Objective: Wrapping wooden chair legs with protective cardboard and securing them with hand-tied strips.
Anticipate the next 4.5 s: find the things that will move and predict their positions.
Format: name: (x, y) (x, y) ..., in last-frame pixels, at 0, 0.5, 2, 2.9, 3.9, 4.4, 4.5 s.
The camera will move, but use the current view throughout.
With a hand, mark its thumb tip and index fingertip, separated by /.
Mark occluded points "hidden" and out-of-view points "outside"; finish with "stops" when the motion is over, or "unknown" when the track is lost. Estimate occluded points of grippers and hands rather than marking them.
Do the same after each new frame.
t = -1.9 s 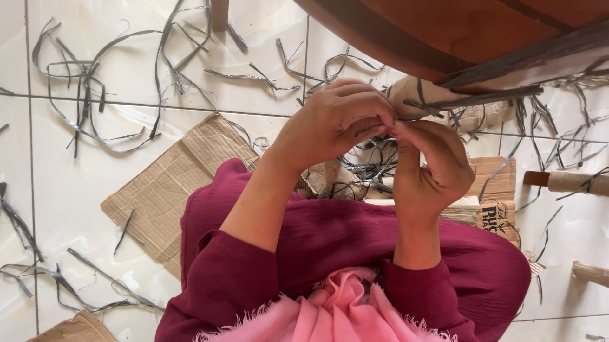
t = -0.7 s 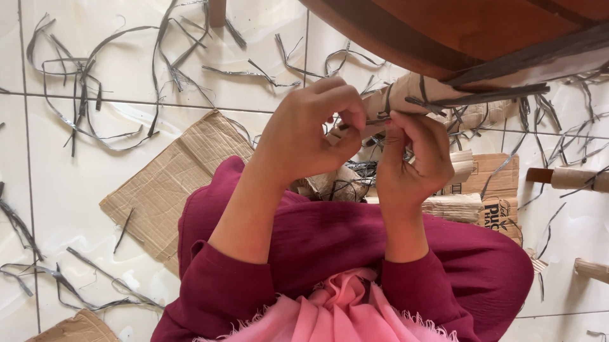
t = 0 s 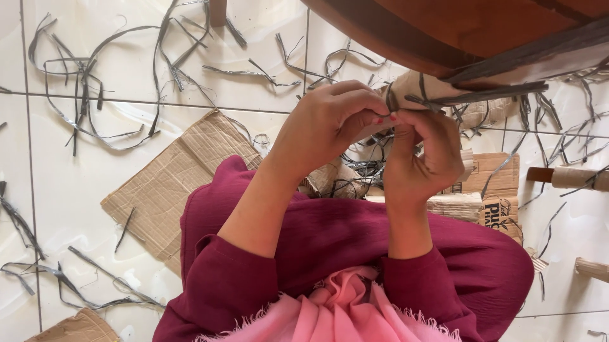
dark gray plastic tying strip: hidden hidden hidden (369, 172) (365, 163) (418, 147) (424, 144)
left hand: (375, 110)/(382, 114) (386, 115)/(395, 112) (383, 92)/(361, 80) (321, 121)/(323, 106) (326, 123)/(328, 113) (335, 139)/(336, 136) (330, 133)/(332, 125)
right hand: (407, 113)/(400, 115) (403, 110)/(399, 112) (402, 138)/(422, 150) (384, 161)/(386, 155) (373, 150)/(368, 154) (434, 167)/(426, 179) (441, 164)/(431, 174)

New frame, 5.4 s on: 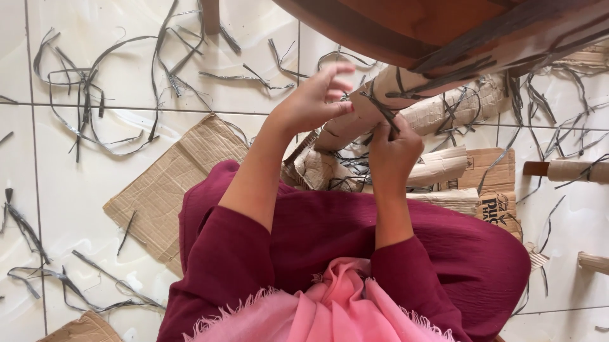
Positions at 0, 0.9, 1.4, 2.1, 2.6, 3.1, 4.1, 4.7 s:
dark gray plastic tying strip: (388, 128) (326, 106) (369, 133) (355, 142) (371, 132) (360, 137) (344, 128) (346, 109)
left hand: (353, 109)/(353, 71) (310, 114)/(313, 125) (357, 144)/(358, 147) (353, 138)/(366, 138) (358, 142)/(368, 146) (361, 148)/(356, 144) (338, 101)/(332, 124) (331, 66)/(330, 90)
right hand: (387, 126)/(378, 138) (389, 114)/(384, 122) (378, 124)/(380, 124) (351, 152)/(351, 154) (378, 138)/(373, 134) (363, 135)/(363, 137) (364, 143)/(352, 136) (359, 154)/(347, 156)

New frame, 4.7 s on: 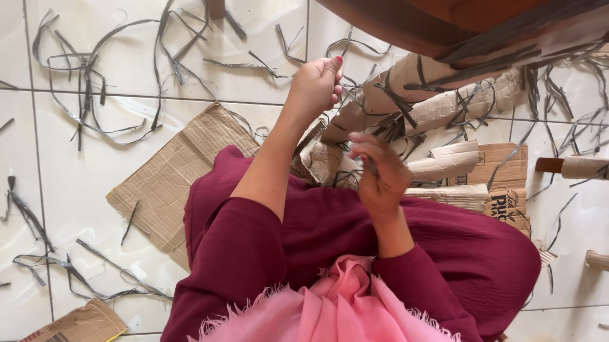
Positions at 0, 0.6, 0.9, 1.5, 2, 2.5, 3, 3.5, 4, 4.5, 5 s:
dark gray plastic tying strip: (354, 102) (360, 103) (366, 114) (371, 122) (365, 108) (362, 97) (359, 97) (362, 104) (362, 110) (362, 110) (367, 110)
left hand: (339, 55)/(338, 82) (342, 68)/(351, 61) (361, 102)/(355, 97) (365, 114)/(367, 118) (365, 115)/(363, 115) (362, 104)/(355, 89) (354, 119)/(348, 70) (357, 111)/(340, 59) (357, 118)/(342, 79) (352, 117)/(339, 85) (353, 98)/(345, 76)
right hand: (367, 150)/(354, 152) (397, 133)/(380, 126) (385, 130)/(373, 132) (373, 140)/(359, 143) (362, 120)/(378, 112) (370, 118)/(364, 113) (370, 117)/(361, 109) (374, 122)/(364, 114) (369, 123)/(365, 122) (362, 126)/(363, 122) (394, 120)/(410, 122)

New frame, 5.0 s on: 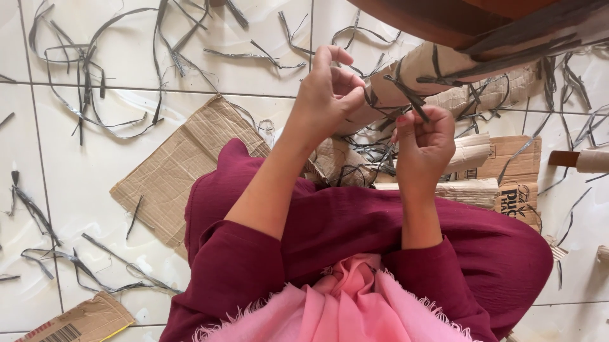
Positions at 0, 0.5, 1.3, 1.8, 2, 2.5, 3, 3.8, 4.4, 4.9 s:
dark gray plastic tying strip: (375, 105) (367, 106) (439, 85) stops
dark gray plastic tying strip: hidden hidden hidden hidden hidden (376, 148) (383, 145) (397, 148) (411, 140) (435, 116)
left hand: (360, 92)/(352, 69) (376, 123)/(366, 97) (416, 101)/(417, 75) (382, 125)/(381, 99) (370, 128)/(365, 111) (362, 132)/(363, 121) (366, 142)/(367, 130) (382, 151)/(378, 162) (397, 145)/(392, 158) (403, 113)/(408, 91)
right hand: (403, 115)/(419, 117) (336, 126)/(367, 97) (377, 126)/(408, 98) (430, 146)/(430, 139) (411, 147)/(410, 144) (384, 155)/(385, 141) (395, 148)/(394, 144) (427, 140)/(426, 147) (418, 144)/(405, 130) (473, 113)/(470, 110)

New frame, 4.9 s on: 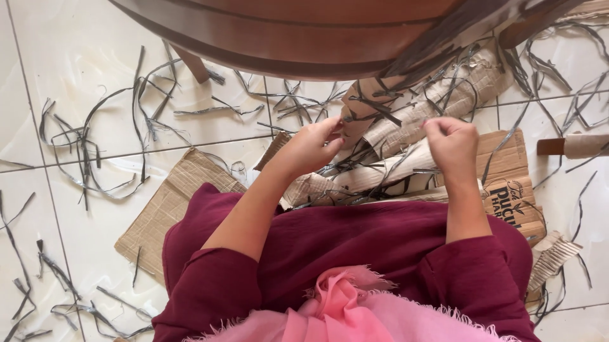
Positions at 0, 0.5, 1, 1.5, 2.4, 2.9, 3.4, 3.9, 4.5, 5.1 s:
dark gray plastic tying strip: (381, 136) (359, 126) (362, 129) (302, 103) (353, 146) (347, 139) (344, 143) (336, 126) (362, 126) (356, 133)
left hand: (343, 141)/(348, 118) (342, 122)/(337, 100) (358, 130)/(349, 98) (317, 135)/(317, 133) (356, 144)/(361, 144) (349, 131)/(349, 128) (342, 137)/(340, 137) (309, 89)/(320, 96) (356, 133)/(354, 127) (357, 129)/(360, 124)
right hand: (422, 125)/(419, 123) (380, 113)/(376, 117) (376, 118)/(361, 122) (380, 119)/(377, 128) (361, 147)/(352, 143) (350, 141)/(352, 140) (352, 143)/(349, 145) (353, 148)/(352, 145) (385, 137)/(383, 136) (355, 150)/(355, 148)

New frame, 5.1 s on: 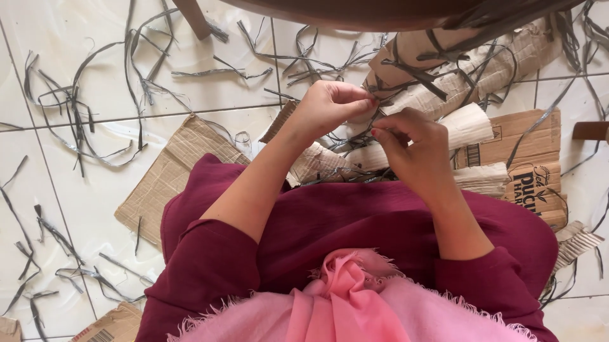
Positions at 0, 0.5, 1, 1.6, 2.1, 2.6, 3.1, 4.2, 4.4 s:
left hand: (378, 105)/(381, 99) (373, 113)/(373, 106) (360, 117)/(372, 105) (373, 110)/(375, 110) (369, 112)/(369, 99) (364, 110)/(365, 106) (356, 96)/(358, 92) (342, 120)/(345, 120) (335, 114)/(346, 117)
right hand: (375, 129)/(375, 127) (394, 107)/(387, 105) (371, 111)/(374, 112) (373, 110)/(376, 104) (377, 107)/(393, 96) (373, 110)/(392, 95) (399, 119)/(389, 115) (397, 143)/(401, 141) (421, 124)/(423, 128)

